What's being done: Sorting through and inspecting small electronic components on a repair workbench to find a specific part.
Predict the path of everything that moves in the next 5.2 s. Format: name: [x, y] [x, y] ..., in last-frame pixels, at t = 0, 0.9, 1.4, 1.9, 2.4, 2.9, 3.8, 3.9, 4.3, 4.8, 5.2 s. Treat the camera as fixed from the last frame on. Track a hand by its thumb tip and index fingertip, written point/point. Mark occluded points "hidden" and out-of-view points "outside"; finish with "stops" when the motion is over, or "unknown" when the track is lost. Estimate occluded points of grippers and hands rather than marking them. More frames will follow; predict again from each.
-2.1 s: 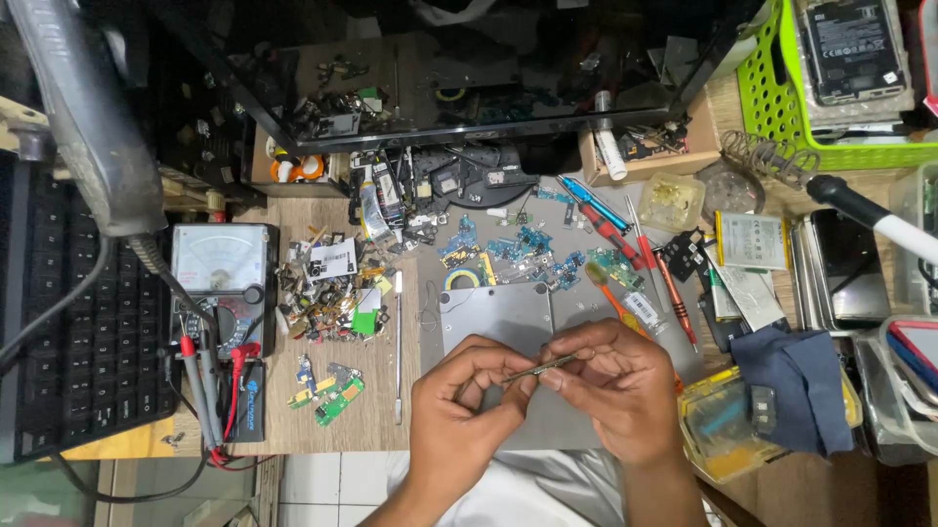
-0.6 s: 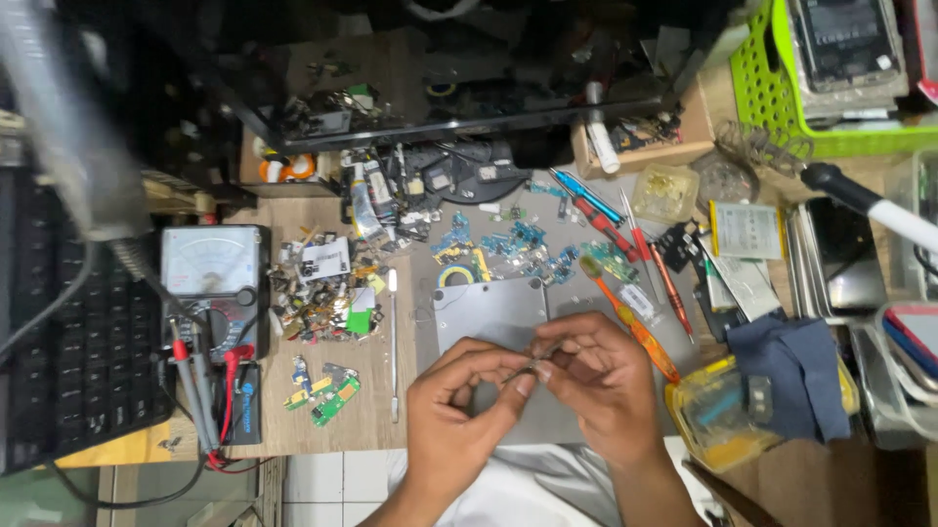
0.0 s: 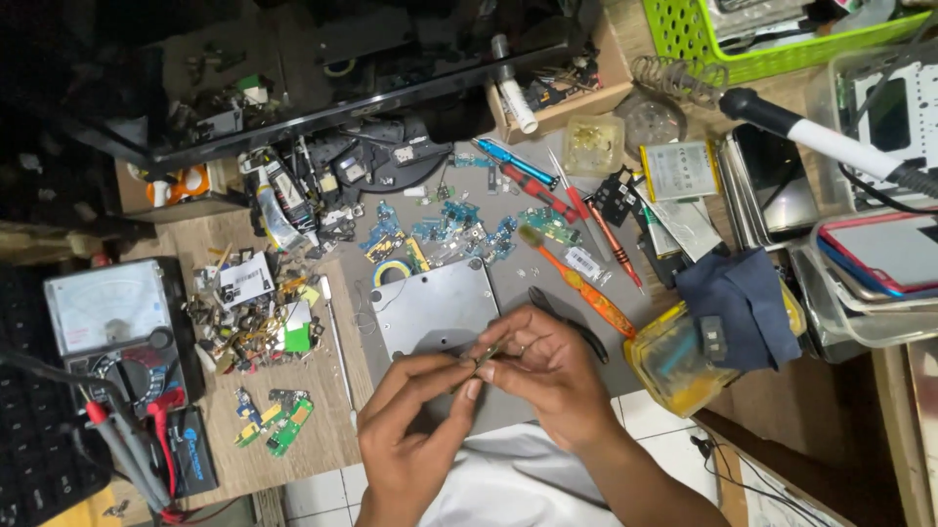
narrow green circuit board: [482, 356] [458, 297] [466, 307] stops
small clear parts packet with barcode label: [586, 265] [586, 265] [586, 265] [586, 265] [586, 265] [586, 265] [546, 313] [537, 321] [524, 341] [534, 345] [537, 346]
left hand: [474, 385]/[470, 363] [450, 318]/[445, 309] unknown
right hand: [483, 367]/[488, 344] [539, 293]/[531, 283] [623, 309]/[618, 291] [616, 350]/[598, 331] [581, 509]/[575, 399] [773, 496]/[705, 330] [563, 340]/[564, 332] [540, 355]/[539, 342] [537, 359]/[540, 306] [545, 354]/[535, 329] [551, 358]/[551, 344]

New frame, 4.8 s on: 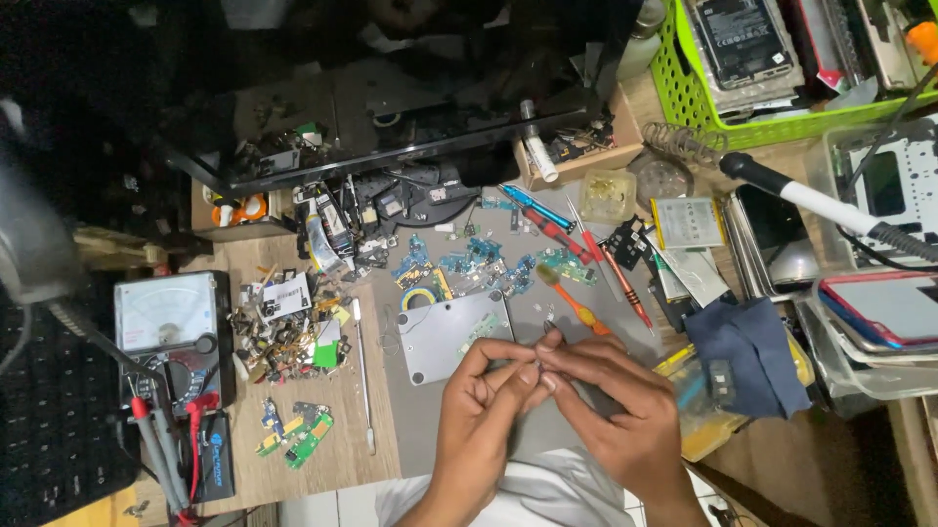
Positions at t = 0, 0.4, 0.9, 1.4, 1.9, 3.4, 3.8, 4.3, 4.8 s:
left hand: [528, 371]/[531, 363] [537, 377]/[537, 380] [517, 361]/[527, 363] [558, 383]/[530, 347] [538, 368]/[541, 369] [543, 380]/[542, 374] [537, 373]/[540, 373] [539, 374]/[542, 371] [546, 380]/[535, 368]
right hand: [550, 377]/[541, 351] [555, 382]/[555, 369] [567, 376]/[559, 367] [576, 378]/[566, 368] [579, 379]/[571, 372] [567, 392]/[577, 376] [570, 389]/[573, 374] [574, 385]/[575, 372] [573, 381]/[578, 362]

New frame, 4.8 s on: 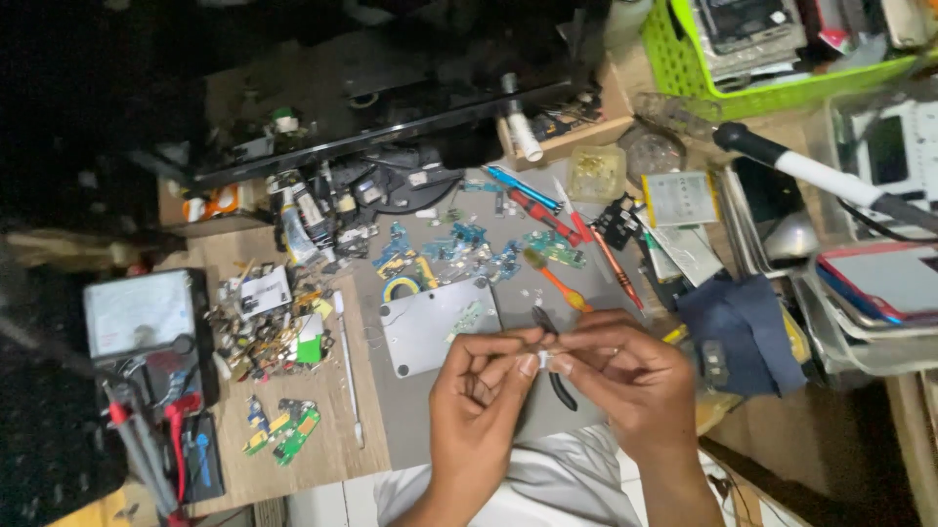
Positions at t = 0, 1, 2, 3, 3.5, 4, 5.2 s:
small clear parts packet with barcode label: [545, 359] [546, 336] [558, 370] [540, 371] [523, 365] [509, 367] [510, 386]
left hand: [530, 366]/[518, 355] [538, 338]/[526, 333] [549, 375]/[544, 368] [534, 391]/[526, 378] [517, 383]/[529, 373] [501, 364]/[518, 362] [502, 401]/[509, 384]
right hand: [558, 366]/[563, 346] [593, 379]/[612, 363] [623, 433]/[629, 391] [542, 391]/[573, 400] [521, 394]/[546, 401] [620, 420]/[626, 418] [566, 389]/[556, 367]

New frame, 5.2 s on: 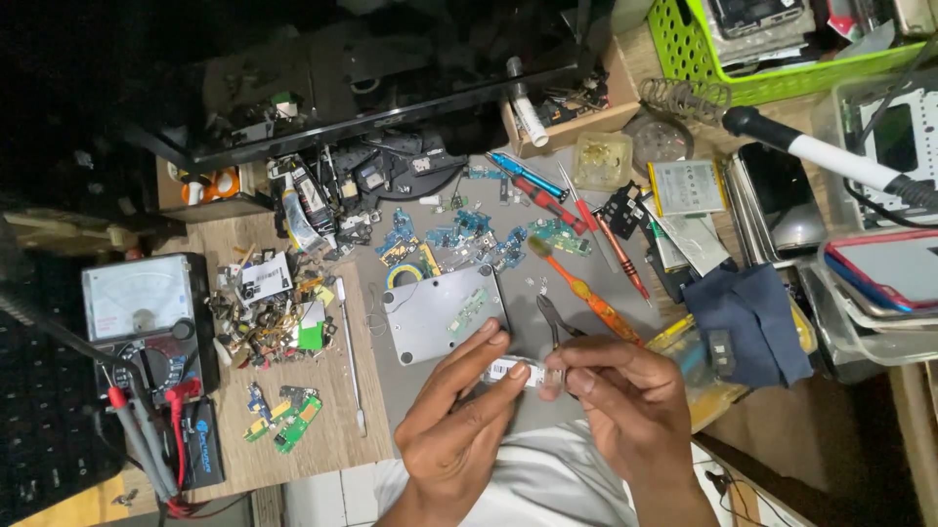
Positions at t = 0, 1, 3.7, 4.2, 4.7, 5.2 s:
small clear parts packet with barcode label: [522, 375] [526, 378] [434, 302] [428, 284] [411, 233] [365, 255]
left hand: [515, 389]/[523, 371] [526, 391]/[533, 376] [534, 368]/[405, 258] [548, 402]/[388, 257] [413, 269]/[361, 200] [385, 265]/[367, 218]

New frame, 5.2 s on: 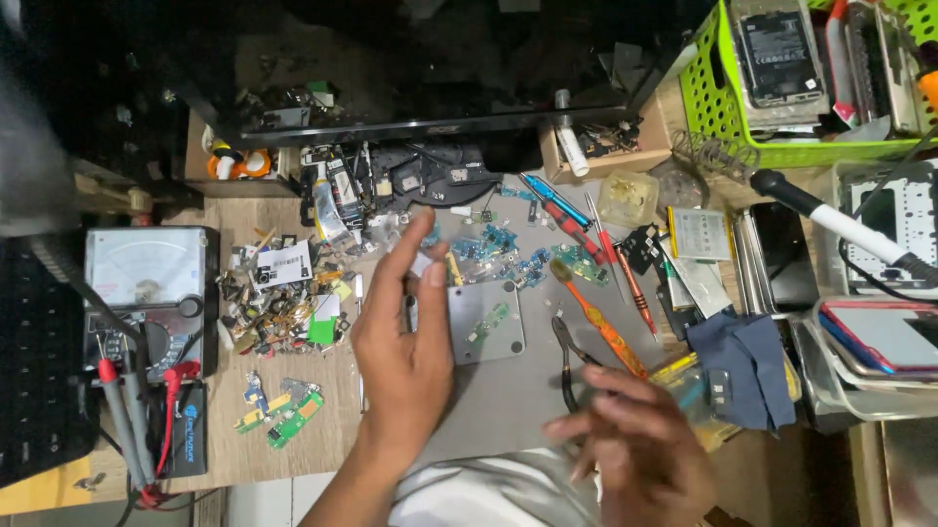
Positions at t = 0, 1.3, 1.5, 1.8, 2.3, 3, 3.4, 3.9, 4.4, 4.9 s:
small clear parts packet with barcode label: [422, 265] [546, 367] [553, 365] [565, 371] [563, 384] [541, 376] [528, 368] [562, 387] [517, 400] [484, 367]
left hand: [442, 278]/[428, 229] [569, 418]/[536, 368] [566, 407]/[553, 368] [571, 409]/[567, 379] [571, 421]/[567, 389] [547, 409]/[547, 392] [533, 400]/[532, 382] [563, 418]/[563, 404] [520, 431]/[520, 418] [494, 396]/[490, 382]
right hand: [585, 443]/[581, 398] [566, 406]/[562, 378] [567, 395]/[574, 357] [579, 399]/[577, 358] [570, 404]/[572, 375] [626, 385]/[624, 362] [815, 398]/[830, 387] [664, 337]/[660, 316] [526, 228]/[511, 221] [523, 235]/[519, 236]

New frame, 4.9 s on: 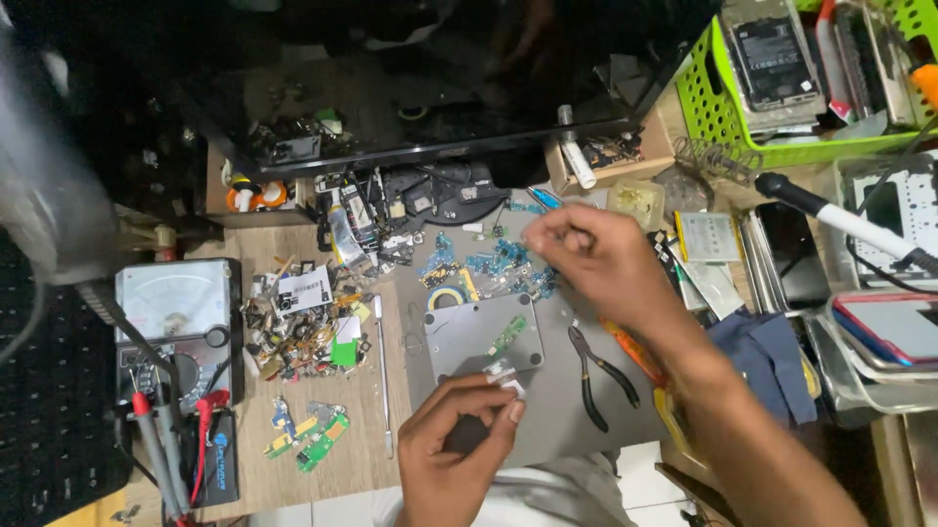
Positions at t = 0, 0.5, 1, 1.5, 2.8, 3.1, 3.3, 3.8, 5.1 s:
small clear parts packet with barcode label: [504, 379] [537, 340] [551, 346] [557, 357] [539, 383] [558, 393] [550, 388] stops
thin metal razor blade: [525, 209] [541, 325] [544, 321] [545, 329] [582, 328] hidden hidden hidden hidden
left hand: [516, 407]/[511, 393] [537, 350]/[536, 337] [551, 360]/[548, 333] [555, 361]/[556, 343] [538, 404]/[546, 397] [549, 419]/[565, 418] [539, 411]/[558, 407] stops
right hand: [534, 247]/[531, 249] [571, 338]/[552, 327] [560, 347]/[546, 342] [562, 348]/[554, 352] [597, 334]/[592, 331] [569, 307]/[565, 305] [574, 301]/[569, 292] [578, 322]/[577, 308] [593, 319]/[586, 312]

